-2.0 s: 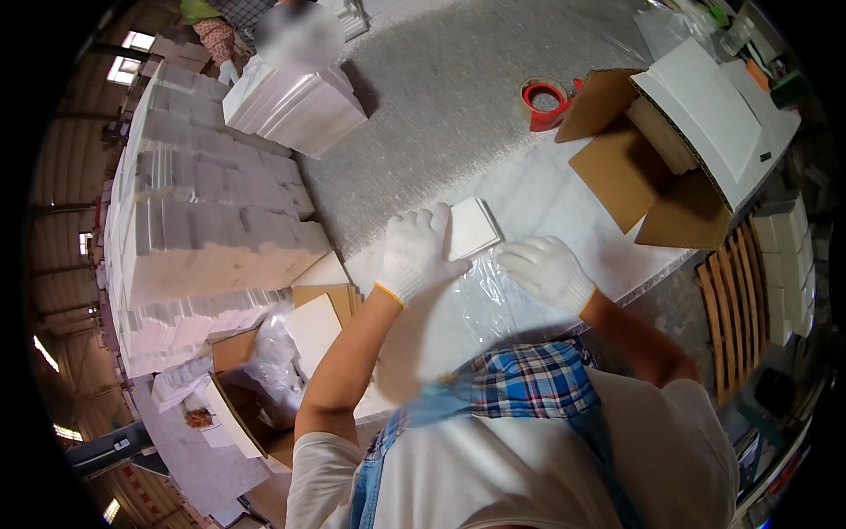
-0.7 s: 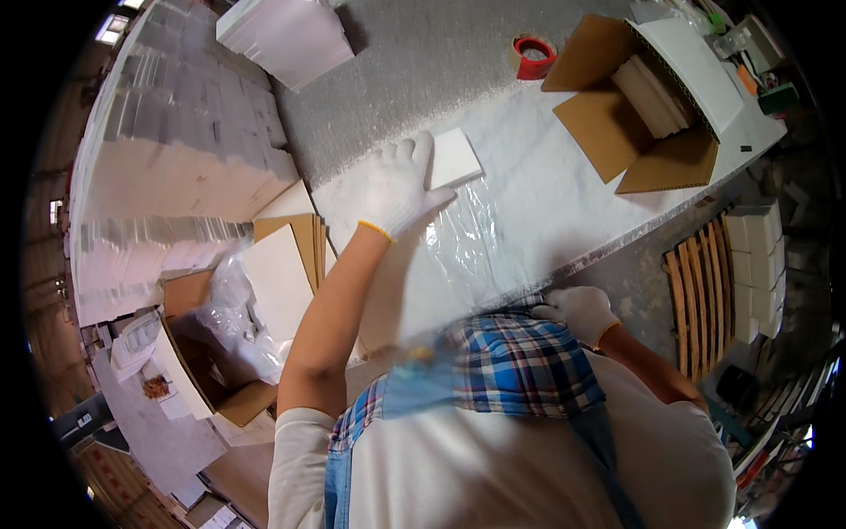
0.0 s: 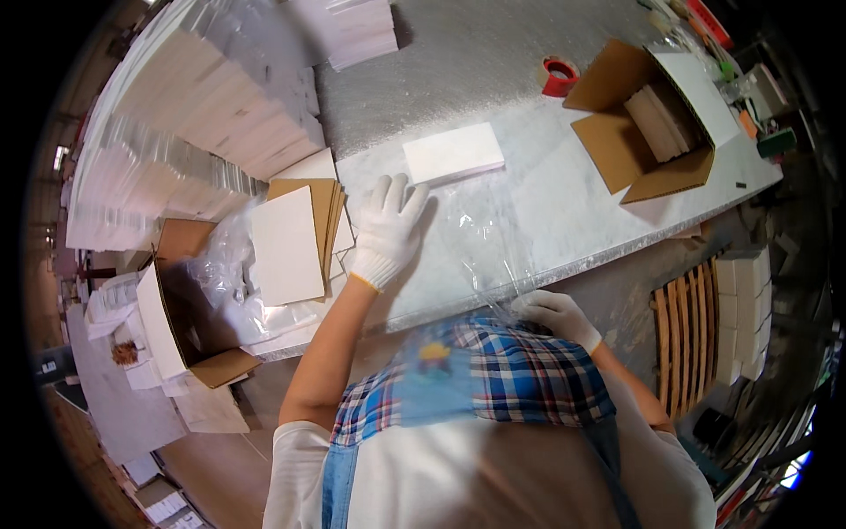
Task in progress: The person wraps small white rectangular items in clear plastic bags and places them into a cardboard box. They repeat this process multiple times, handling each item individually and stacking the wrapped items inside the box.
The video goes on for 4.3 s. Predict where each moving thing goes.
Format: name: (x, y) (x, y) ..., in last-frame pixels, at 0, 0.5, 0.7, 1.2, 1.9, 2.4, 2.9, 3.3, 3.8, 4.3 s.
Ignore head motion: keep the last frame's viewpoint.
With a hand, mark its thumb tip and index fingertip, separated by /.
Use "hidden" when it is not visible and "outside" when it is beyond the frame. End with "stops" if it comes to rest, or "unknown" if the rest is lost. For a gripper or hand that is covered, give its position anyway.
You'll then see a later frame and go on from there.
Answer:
clear plastic wrap: (484, 245) (477, 149) (462, 105) (448, 115) (430, 133) (433, 134) (429, 140) (438, 139) (428, 141) (432, 127)
white marble tiles: hidden hidden hidden hidden hidden hidden outside outside (403, 32) (465, 168)
left hand: (417, 219)/(423, 185) (450, 164)/(444, 151) (426, 130)/(427, 131) (424, 130)/(426, 135) (415, 142)/(417, 152) (407, 144)/(400, 147) outside (339, 2)/outside (408, 66)/(389, 34) (482, 202)/(464, 151)
right hand: (525, 310)/(518, 309) (533, 114)/(512, 104) outside (470, 130)/(478, 117) (459, 122)/(465, 123) (454, 121)/(463, 115) (449, 126)/(458, 115) (451, 126)/(457, 112) (453, 122)/(457, 114) (451, 118)/(454, 112)

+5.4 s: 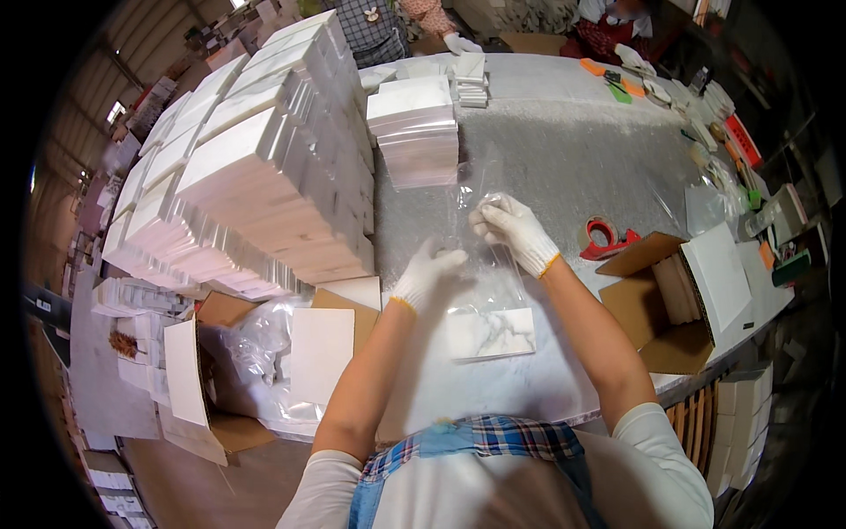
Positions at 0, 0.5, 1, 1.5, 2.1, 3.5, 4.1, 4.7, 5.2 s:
clear plastic wrap: (478, 245) (485, 259) (502, 383) (492, 364) (486, 366) (489, 384) (499, 382) (502, 329) (488, 309)
white marble tiles: (410, 101) (410, 101) (410, 101) (410, 101) (418, 95) (504, 330) (506, 330) (492, 334) (492, 334)
left hand: (465, 252)/(445, 238) (458, 271)/(461, 261) (474, 421)/(473, 413) (459, 414)/(461, 407) (408, 122)/(410, 78) (494, 359)/(493, 306) (494, 352)/(495, 300) (465, 375)/(462, 304) (467, 297)/(467, 302)
right hand: (485, 208)/(479, 206) (533, 259)/(518, 259) (532, 423)/(527, 417) (507, 416)/(510, 415) (497, 421)/(497, 413) (504, 421)/(506, 414) (508, 427)/(504, 420) (519, 310)/(517, 301) (497, 273)/(494, 274)

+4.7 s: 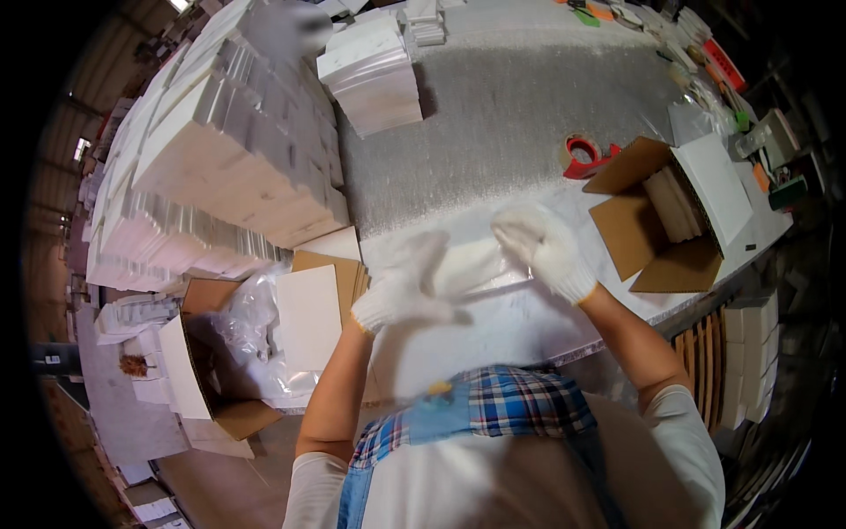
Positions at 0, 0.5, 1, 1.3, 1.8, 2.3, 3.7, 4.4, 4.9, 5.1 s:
clear plastic wrap: (486, 258) (473, 243) (471, 254) (465, 256) (466, 254) (463, 254) (464, 232) (471, 226) (469, 216) (467, 225)
white marble tiles: (362, 56) (362, 56) (362, 56) (363, 46) (365, 53) (361, 56) (486, 260) (484, 265) (477, 267) (477, 267)
left hand: (456, 314)/(443, 240) (447, 232)/(449, 238) (394, 128)/(380, 108) (356, 75)/(348, 44) (360, 85)/(351, 59) (361, 85)/(346, 67) (486, 287)/(466, 248) (484, 285)/(471, 252) (455, 254)/(397, 215) (450, 237)/(403, 197)
right hand: (501, 235)/(498, 226) (476, 203)/(474, 206) (478, 224)/(479, 221) (475, 226)/(476, 223) (476, 227)/(475, 225) (475, 227)/(475, 226) (479, 223)/(478, 222) (480, 222)/(481, 218) (486, 193)/(483, 188) (494, 213)/(491, 205)

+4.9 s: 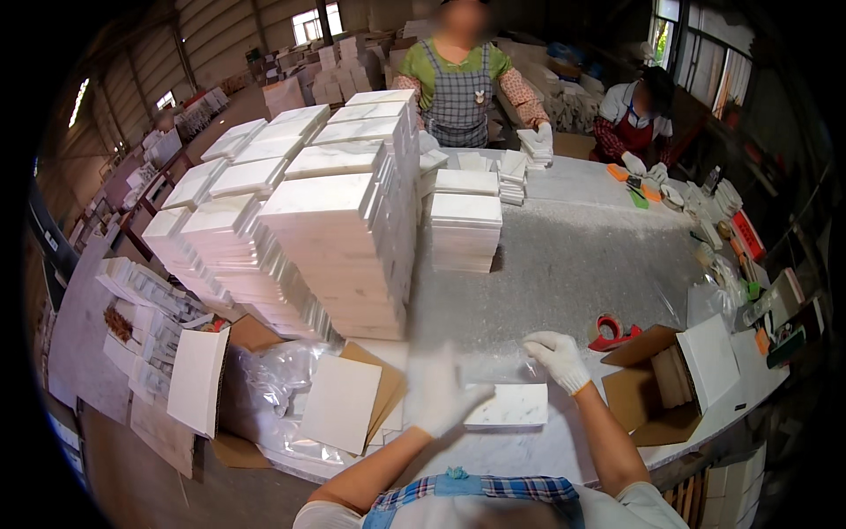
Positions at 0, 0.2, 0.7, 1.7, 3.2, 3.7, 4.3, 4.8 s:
clear plastic wrap: (508, 364) (507, 371) (513, 406) (502, 408) (487, 401) (495, 409) (492, 447) (504, 445)
white marble tiles: (505, 405) (505, 405) (505, 405) (505, 405) (484, 399) (494, 409) (491, 447) (504, 445)
left hand: (490, 391)/(453, 347) (491, 377)/(460, 333) (488, 407)/(489, 404) (475, 362)/(469, 348) (475, 395)/(466, 378) (479, 414)/(467, 390) (486, 463)/(471, 414) (487, 465)/(474, 425)
right hand: (527, 349)/(525, 344) (531, 367)/(529, 360) (532, 417)/(530, 411) (529, 434)/(526, 425) (509, 396)/(530, 374) (519, 412)/(535, 385) (515, 477)/(538, 420) (516, 470)/(535, 424)

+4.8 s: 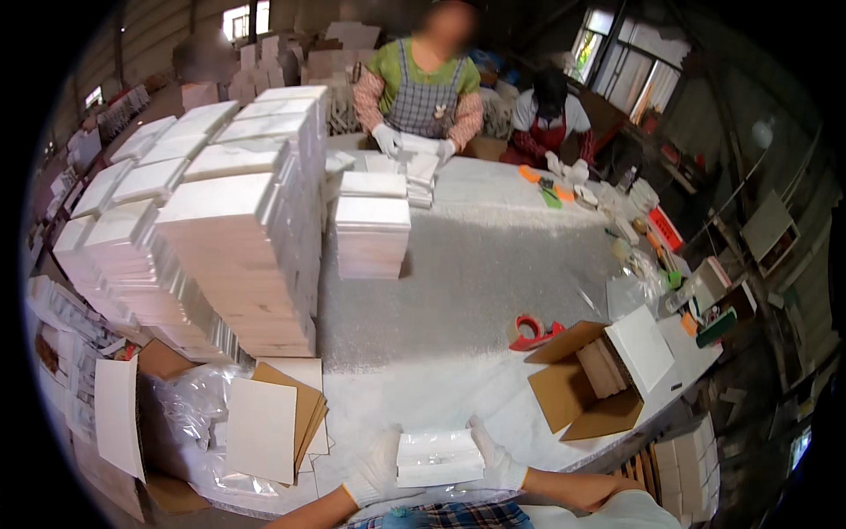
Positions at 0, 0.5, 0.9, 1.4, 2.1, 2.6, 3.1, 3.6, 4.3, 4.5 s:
clear plastic wrap: (439, 456) (457, 458) (434, 462) (359, 484) (352, 456) (384, 456) (526, 404) hidden hidden hidden
white marble tiles: (439, 456) (454, 457) (433, 460) (360, 482) (351, 454) (382, 454) (522, 405) hidden hidden hidden
white cardboard box: (601, 370) (601, 370) (601, 370) (601, 370) (601, 370) (601, 370) (601, 370) (602, 354) (613, 355) (616, 355)
left hand: (426, 479)/(402, 440) (448, 488)/(445, 429) (435, 486)/(424, 429) (383, 486)/(361, 455) (374, 489)/(365, 458) (381, 472)/(376, 449) (532, 405)/(522, 390) (553, 367)/(552, 364) (579, 373)/(580, 370) (586, 371)/(586, 368)
right hand: (457, 478)/(466, 430) (460, 483)/(466, 429) (445, 476)/(433, 426) (353, 498)/(322, 468) (361, 503)/(345, 435) (397, 459)/(394, 439) (648, 441)/(623, 414) (646, 335)/(631, 334) (654, 337)/(642, 331) (656, 335)/(644, 330)

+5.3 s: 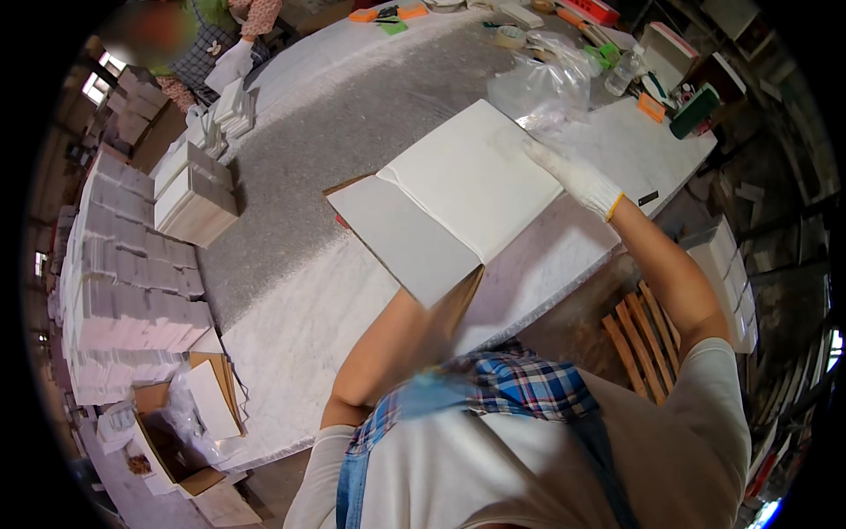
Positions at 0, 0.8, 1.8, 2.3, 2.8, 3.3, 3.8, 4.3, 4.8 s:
white cardboard box: (452, 196) (458, 198) (401, 256) (498, 192) (514, 179) (512, 192) (514, 201) (487, 186) (476, 196)
left hand: (445, 220)/(458, 215) (444, 226)/(457, 224) (401, 289)/(410, 288) (551, 233)/(514, 213) (547, 280)/(502, 241) (434, 256)/(454, 210) (433, 262)/(436, 224) (519, 284)/(493, 264) (446, 229)/(385, 182)
right hand: (525, 150)/(524, 142) (547, 131)/(509, 143) (467, 213)/(441, 200) (568, 194)/(564, 187) (657, 154)/(636, 143) (536, 251)/(537, 222) (538, 282)/(587, 253) (577, 205)/(581, 190) (526, 191)/(566, 165)

